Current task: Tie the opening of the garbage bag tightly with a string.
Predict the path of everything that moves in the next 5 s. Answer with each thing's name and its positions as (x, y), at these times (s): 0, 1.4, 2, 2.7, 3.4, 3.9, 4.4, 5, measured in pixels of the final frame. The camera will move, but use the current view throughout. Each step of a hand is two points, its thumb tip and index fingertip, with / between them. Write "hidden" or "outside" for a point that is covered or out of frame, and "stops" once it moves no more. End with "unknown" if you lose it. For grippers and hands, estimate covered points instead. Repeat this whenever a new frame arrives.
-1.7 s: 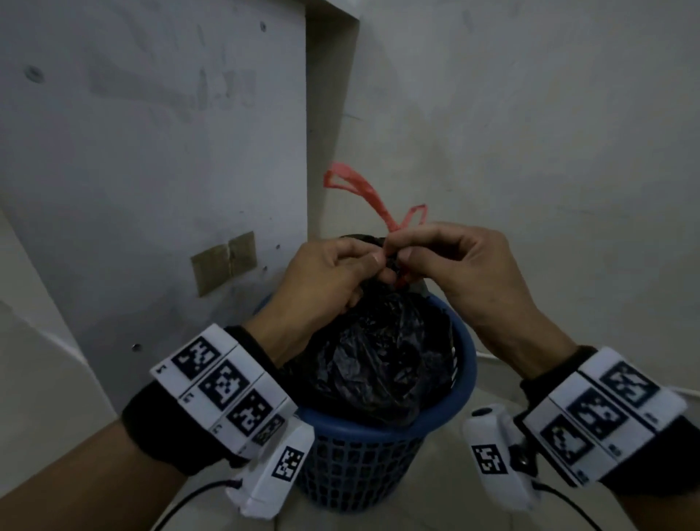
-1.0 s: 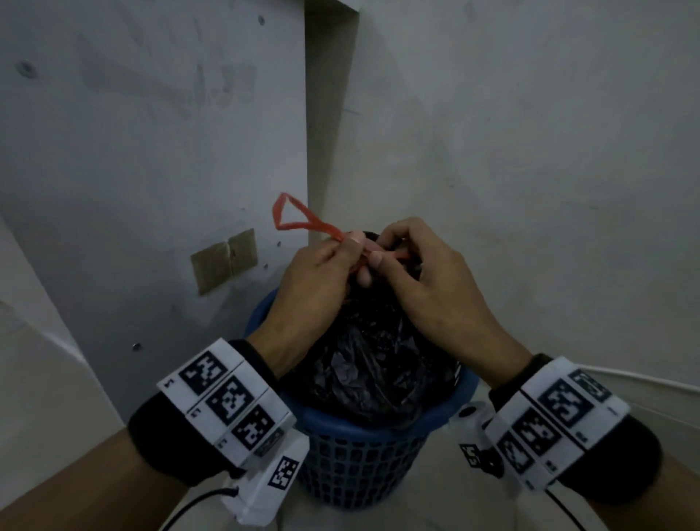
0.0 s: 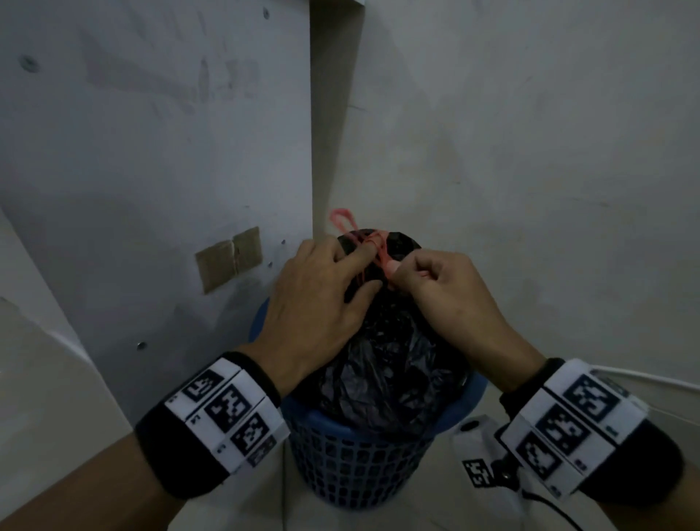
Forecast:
full black garbage bag: (381, 345) (377, 338) (372, 339) (376, 341) (365, 336) (373, 336) (374, 346) (367, 354)
red plastic string: (374, 243) (364, 301) (372, 315) (387, 307) (361, 319) hidden hidden hidden
left hand: (378, 278)/(380, 243) (363, 303)/(373, 304) (371, 318)/(374, 318) (359, 311)/(347, 335) (347, 295)/(345, 305) (358, 285)/(361, 297) (381, 295)/(379, 268) (370, 287)/(351, 327)
right hand: (386, 258)/(395, 292) (390, 278)/(387, 298) (378, 296)/(381, 311) (428, 269)/(427, 281) (355, 382)/(351, 317) (410, 251)/(396, 259) (383, 298)/(393, 319) (393, 325)/(414, 272)

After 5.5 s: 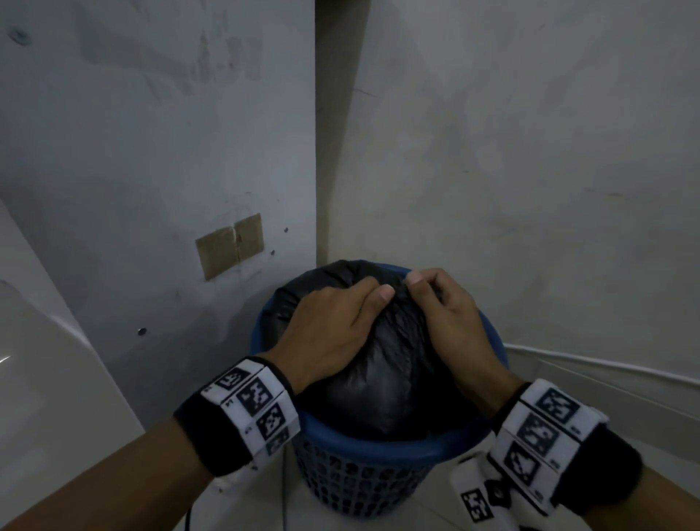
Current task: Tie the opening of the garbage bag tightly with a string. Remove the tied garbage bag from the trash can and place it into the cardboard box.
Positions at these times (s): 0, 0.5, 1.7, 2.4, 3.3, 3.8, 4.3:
full black garbage bag: (377, 356) (367, 349) (354, 323) (361, 271) (402, 71) hidden hidden
red plastic string: hidden (471, 345) (457, 356) hidden hidden hidden hidden
left hand: (389, 288)/(374, 311) (362, 262)/(368, 288) (276, 322)/(316, 356) (262, 279)/(311, 291) (230, 268)/(293, 289) outside unknown
right hand: (410, 274)/(402, 288) (331, 350)/(369, 252) (313, 354)/(359, 353) (365, 268)/(378, 255) (432, 24)/(428, 19) unknown

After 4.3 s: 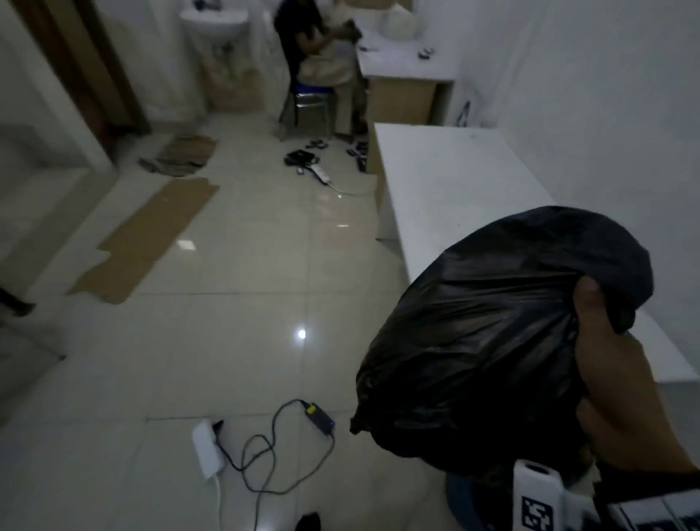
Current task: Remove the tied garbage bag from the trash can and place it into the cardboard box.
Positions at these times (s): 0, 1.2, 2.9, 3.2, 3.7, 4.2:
full black garbage bag: hidden hidden hidden (404, 127) (407, 175) (407, 186)

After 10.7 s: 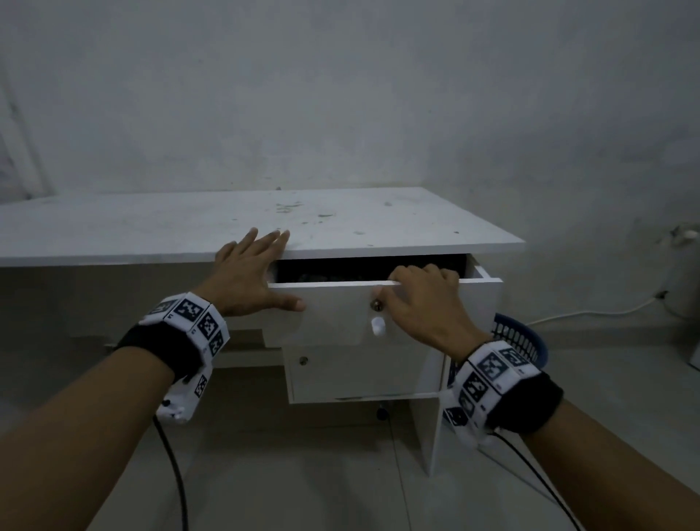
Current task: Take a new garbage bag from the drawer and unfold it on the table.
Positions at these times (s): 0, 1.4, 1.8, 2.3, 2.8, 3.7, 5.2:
white desk drawer: (381, 307) (367, 320) (367, 320) (367, 320) (367, 320) (369, 276) hidden
empty black garbage bag: hidden (337, 274) (352, 273) (328, 280) (418, 465) (359, 356) (237, 51)
left hand: (306, 307)/(287, 232) (306, 316)/(286, 230) (297, 314)/(286, 232) (293, 304)/(283, 230) (300, 315)/(284, 233) (289, 283)/(290, 242) (187, 62)/(186, 80)
right hand: (382, 289)/(392, 298) (317, 270)/(362, 268) (324, 272)/(363, 289) (352, 242)/(405, 270) (370, 357)/(398, 389) (364, 279)/(368, 288) (239, 55)/(237, 45)

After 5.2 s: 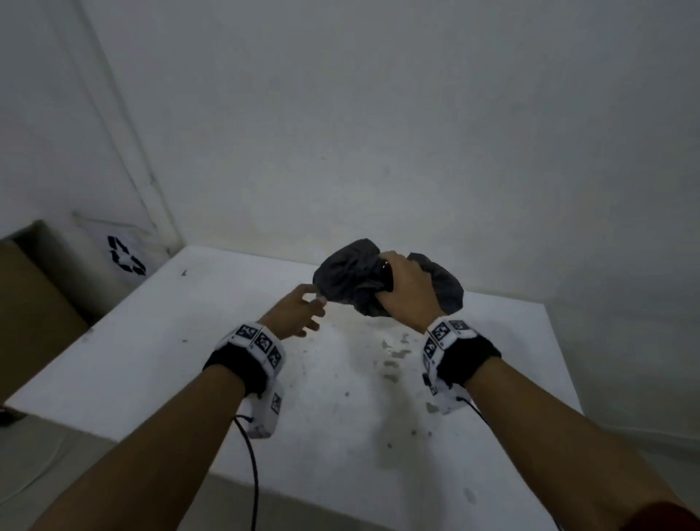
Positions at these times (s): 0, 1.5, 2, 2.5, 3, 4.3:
empty black garbage bag: (377, 280) (324, 333) (327, 331) (326, 315) (345, 318) (336, 344)
left hand: (325, 298)/(320, 296) (302, 309)/(306, 336) (288, 307)/(291, 331) (302, 312)/(299, 315) (281, 308)/(272, 313) (291, 327)/(294, 320)
right hand: (379, 294)/(377, 264) (327, 316)/(341, 322) (382, 307)/(379, 327) (343, 284)/(397, 282) (411, 303)/(428, 328) (365, 326)/(380, 312)

